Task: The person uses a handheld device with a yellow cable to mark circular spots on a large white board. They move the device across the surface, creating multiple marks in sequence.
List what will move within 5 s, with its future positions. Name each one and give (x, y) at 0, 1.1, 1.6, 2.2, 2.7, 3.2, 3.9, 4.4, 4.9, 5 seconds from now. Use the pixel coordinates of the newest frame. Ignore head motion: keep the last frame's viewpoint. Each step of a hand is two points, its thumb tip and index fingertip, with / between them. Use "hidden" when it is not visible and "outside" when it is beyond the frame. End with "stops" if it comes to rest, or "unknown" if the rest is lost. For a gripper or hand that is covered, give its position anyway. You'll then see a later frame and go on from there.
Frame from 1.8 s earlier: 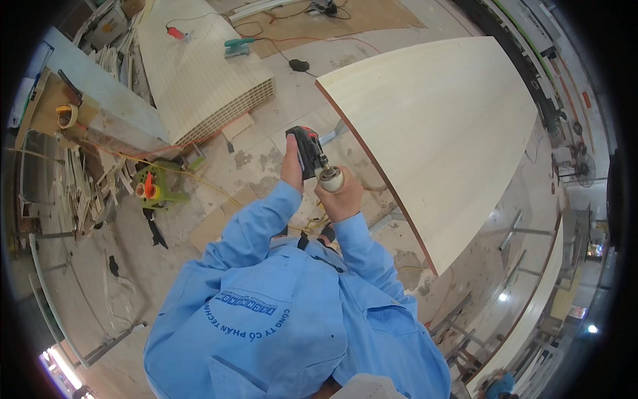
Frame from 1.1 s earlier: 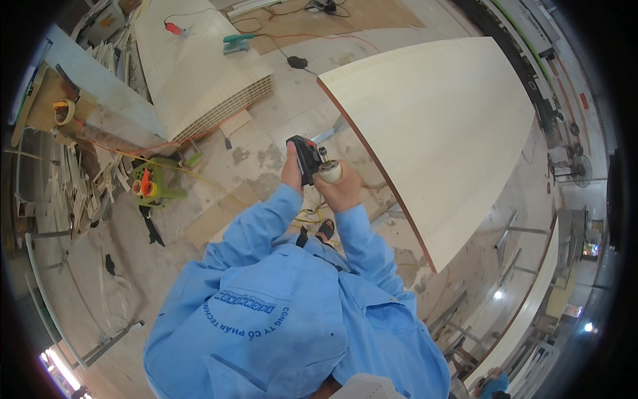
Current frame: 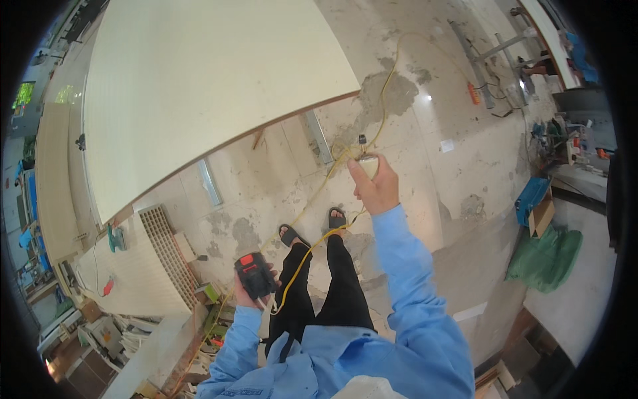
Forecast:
black and red battery pack: (255, 276) (283, 280) (291, 280) (301, 289) (299, 293) (301, 273) (332, 263) (315, 257) (208, 267) (208, 275)
cream rotary tool with yellow cable: (368, 165) (364, 135) (381, 194) (357, 221) (330, 241) (330, 241) (362, 246) (367, 236) (387, 236) (340, 239)
left hand: (231, 274)/(256, 260) (263, 274)/(287, 265) (270, 275)/(293, 265) (281, 286)/(301, 276) (281, 289)/(299, 279) (274, 258)/(310, 251) (308, 246)/(335, 245) (286, 236)/(332, 231) (177, 268)/(206, 243) (175, 277)/(205, 247)
right hand: (351, 165)/(359, 165) (347, 133)/(358, 135) (363, 196)/(372, 188) (341, 228)/(347, 218) (320, 248)/(325, 234) (332, 249)/(334, 231) (358, 248)/(362, 232) (361, 239)/(358, 230) (374, 235)/(376, 225) (327, 239)/(330, 226)

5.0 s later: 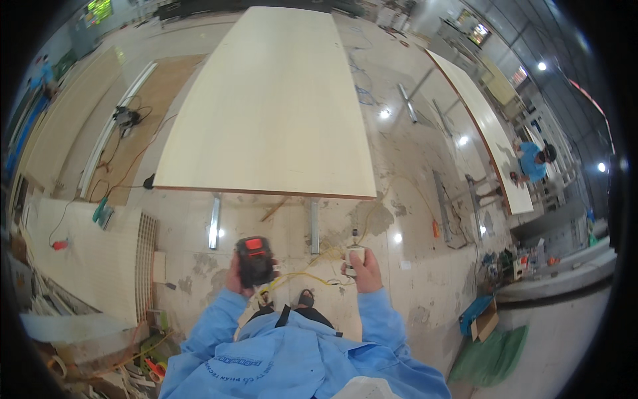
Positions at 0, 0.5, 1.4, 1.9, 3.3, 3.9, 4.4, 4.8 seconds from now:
black and red battery pack: (255, 261) (284, 273) (271, 279) (304, 265) (400, 206) (388, 140) (366, 123) (369, 118)
cream rotary tool with yellow cable: (356, 256) (318, 251) (301, 244) (331, 245) (415, 197) (398, 127) (371, 109) (354, 101)
left hand: (230, 250)/(262, 243) (265, 259)/(293, 253) (246, 267)/(282, 259) (283, 246)/(317, 251) (388, 187)/(404, 193) (373, 128)/(382, 127) (353, 117)/(355, 115) (364, 121)/(353, 111)
right hand: (352, 252)/(351, 250) (318, 241)/(310, 246) (294, 250)/(299, 240) (329, 246)/(327, 240) (415, 199)/(414, 194) (399, 123)/(396, 119) (382, 105)/(365, 106) (361, 105)/(355, 102)

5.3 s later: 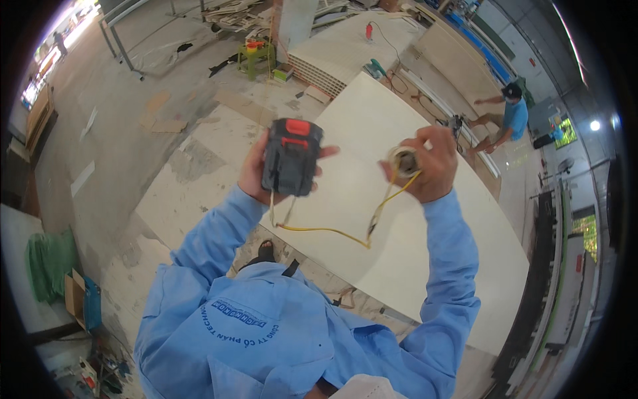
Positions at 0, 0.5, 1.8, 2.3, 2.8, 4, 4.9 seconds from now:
black and red battery pack: (292, 157) (161, 147) (294, 184) (304, 187) stops
cream rotary tool with yellow cable: (406, 162) (494, 103) (428, 93) (394, 72) (389, 72) (383, 80) (382, 84)
left hand: (262, 125)/(315, 128) (140, 146)/(158, 131) (281, 164)/(304, 178) (294, 168)/(315, 188) (290, 173)/(314, 195) (290, 177)/(314, 199) (293, 173)/(317, 194)
right hand: (390, 159)/(406, 140) (477, 96)/(487, 95) (421, 84)/(424, 87) (384, 65)/(388, 68) (379, 65)/(384, 69) (373, 74)/(378, 76) (373, 77)/(376, 80)

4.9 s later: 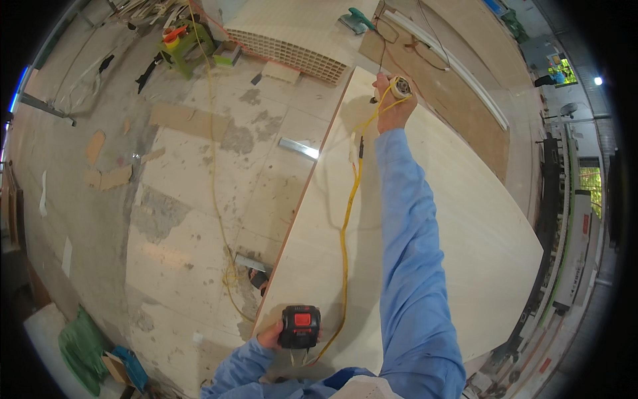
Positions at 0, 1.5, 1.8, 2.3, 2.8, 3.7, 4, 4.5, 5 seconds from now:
black and red battery pack: (299, 327) (301, 329) (267, 353) (220, 357) (223, 361) (224, 361) (221, 365) stops
cream rotary tool with yellow cable: (398, 89) (387, 124) (392, 127) (394, 138) (396, 140) (380, 146) (388, 164) (385, 161) (391, 160)
left hand: (276, 319)/(314, 312) (276, 326)/(311, 316) (238, 347)/(281, 339) (187, 344)/(227, 336) (190, 349)/(229, 340) (191, 349)/(230, 340) (189, 354)/(228, 345) (187, 359)/(224, 350) (187, 359)/(225, 350)
right hand: (379, 75)/(385, 79) (368, 109)/(379, 113) (370, 115)/(379, 118) (372, 124)/(381, 125) (374, 126)/(383, 127) (358, 133)/(369, 135) (362, 147)/(374, 150) (362, 145)/(372, 148) (367, 143)/(376, 146)

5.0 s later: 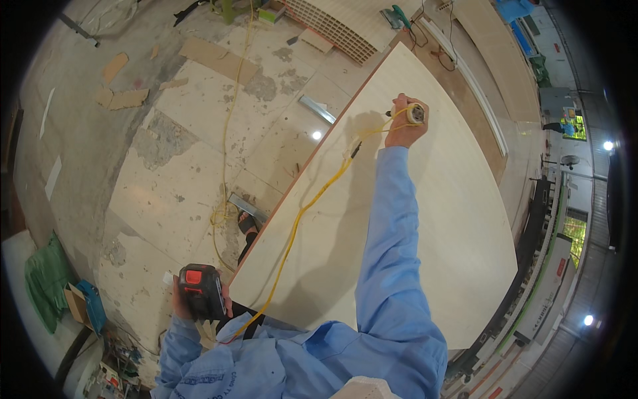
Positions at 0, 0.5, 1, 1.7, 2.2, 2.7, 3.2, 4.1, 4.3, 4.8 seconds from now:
black and red battery pack: (202, 291) (203, 299) (200, 300) (205, 308) (204, 312) (207, 315) (211, 322) (207, 338) (199, 338) (192, 340)
cream rotary tool with yellow cable: (414, 114) (405, 121) (405, 132) (390, 139) (381, 142) (378, 149) (373, 156) (376, 169) (362, 176) (358, 185)
left hand: (169, 274)/(214, 269) (171, 280)/(216, 274) (169, 282)/(213, 275) (172, 291)/(216, 283) (174, 298)/(214, 287) (175, 304)/(214, 290) (178, 313)/(216, 298) (177, 332)/(210, 314) (170, 330)/(203, 314) (162, 329)/(196, 317)
right hand: (398, 96)/(404, 100) (390, 103)/(397, 107) (388, 113)/(395, 118) (372, 124)/(381, 127) (363, 129)/(372, 132) (361, 133)/(370, 136) (353, 141)/(364, 144) (352, 157)/(361, 157) (341, 163)/(350, 163) (340, 174)/(351, 172)

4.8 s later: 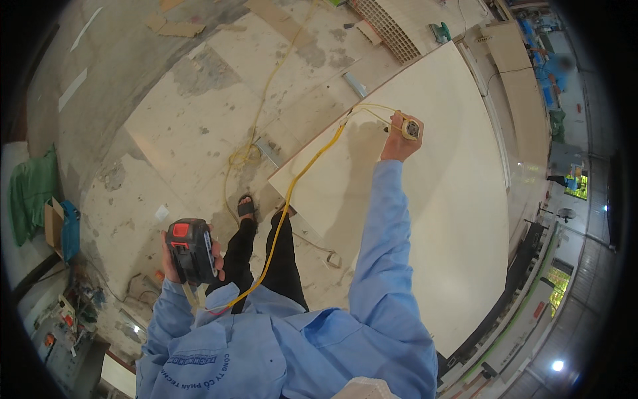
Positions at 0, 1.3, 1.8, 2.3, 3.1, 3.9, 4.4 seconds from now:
cream rotary tool with yellow cable: (409, 129) (405, 154) (398, 160) (392, 165) (365, 174) (357, 196) (347, 202)
right hand: (396, 115)/(405, 116) (389, 136)/(398, 140) (380, 140)/(388, 145) (375, 147)/(382, 150) (350, 156)/(359, 159) (339, 177)/(350, 179) (328, 185)/(339, 186)

